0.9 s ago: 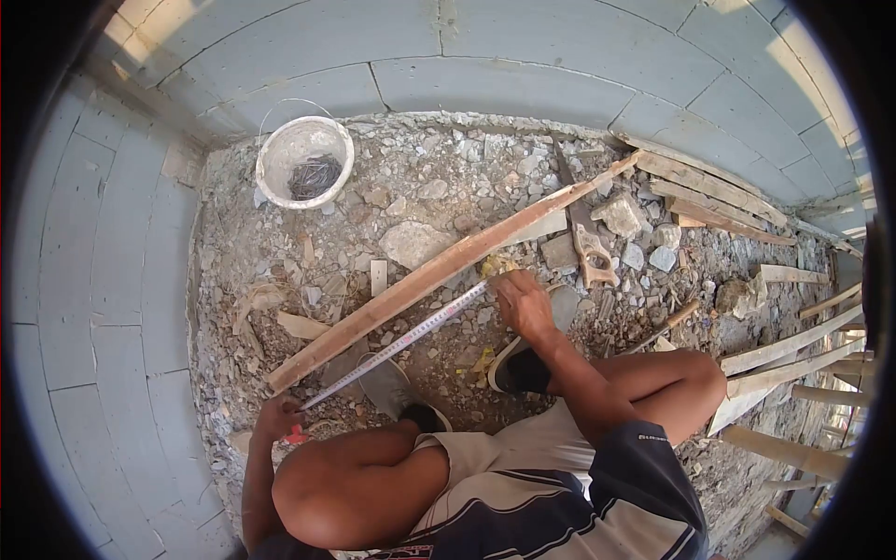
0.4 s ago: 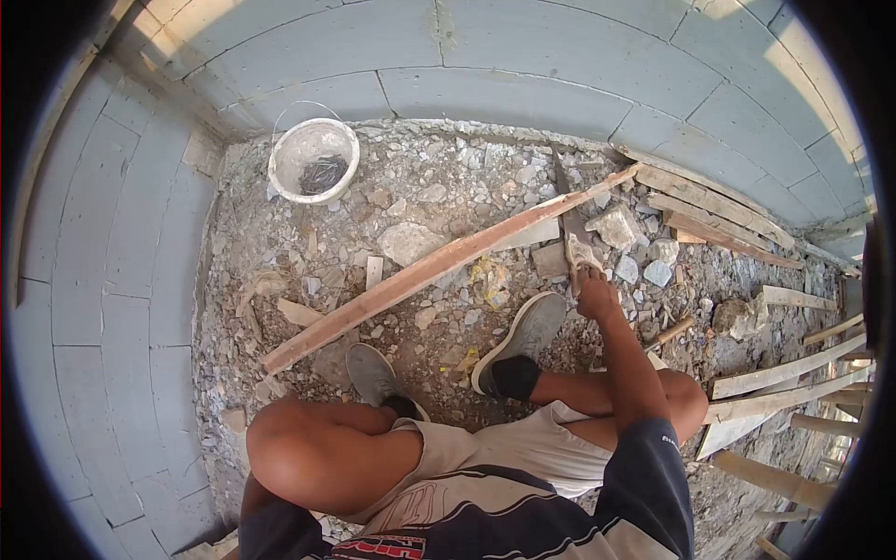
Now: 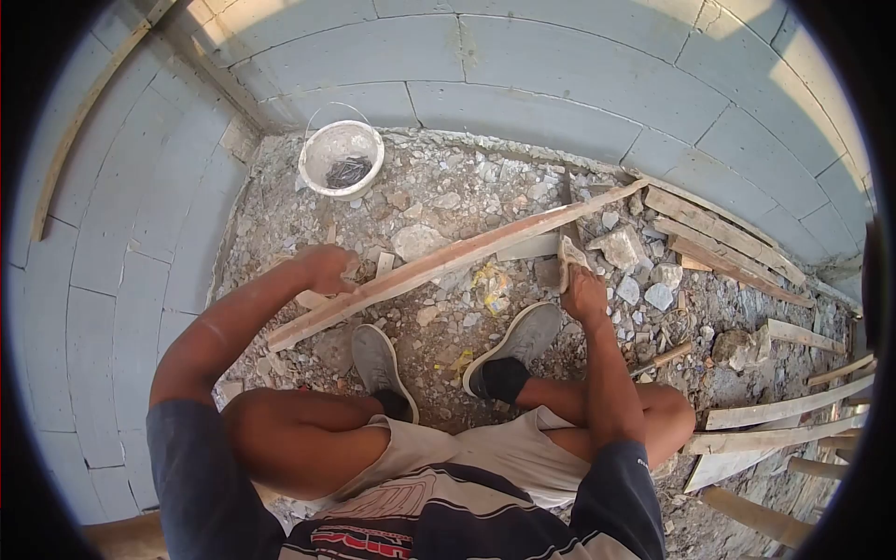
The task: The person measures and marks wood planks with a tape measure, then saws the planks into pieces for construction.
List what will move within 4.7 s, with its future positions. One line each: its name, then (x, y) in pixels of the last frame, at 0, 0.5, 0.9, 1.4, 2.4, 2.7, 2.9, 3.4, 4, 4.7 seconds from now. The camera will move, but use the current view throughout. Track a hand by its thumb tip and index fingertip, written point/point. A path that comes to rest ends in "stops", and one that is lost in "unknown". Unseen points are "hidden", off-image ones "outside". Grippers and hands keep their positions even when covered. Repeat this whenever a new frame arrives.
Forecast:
hand saw with wooden handle: (571, 244) (600, 276) (480, 259) (480, 273) (483, 272) (492, 281) (489, 274) (484, 271) (503, 304) (480, 266)
left hand: (358, 293)/(356, 263) (461, 271)/(445, 245) (461, 264)/(443, 248) (461, 248)/(442, 245) (463, 249)/(442, 248) (463, 248)/(442, 247) (464, 249)/(442, 248) (461, 272)/(442, 250) stops
right hand: (567, 285)/(573, 271) (634, 327)/(646, 313) (492, 297)/(503, 280) (488, 310)/(499, 295) (493, 316)/(504, 299) (504, 332)/(515, 317) (506, 325)/(517, 311) (494, 321)/(505, 303) (513, 363)/(524, 343) (491, 318)/(502, 299)

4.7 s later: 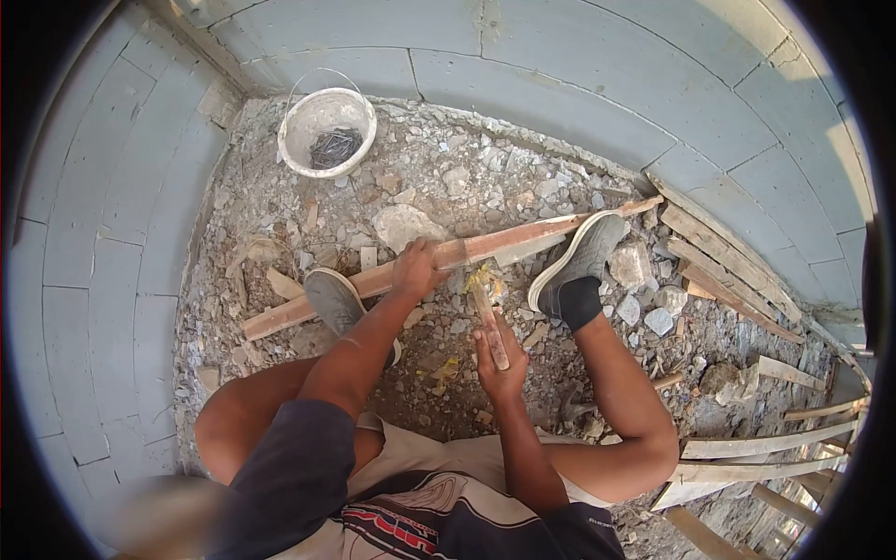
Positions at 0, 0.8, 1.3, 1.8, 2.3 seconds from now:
hand saw with wooden handle: (479, 294) (478, 283) (490, 314) (495, 334) (477, 301)
right hand: (484, 343)/(498, 323) (481, 336)/(494, 317) (493, 361)/(506, 342) (503, 388)/(511, 370) (474, 327)/(485, 306)

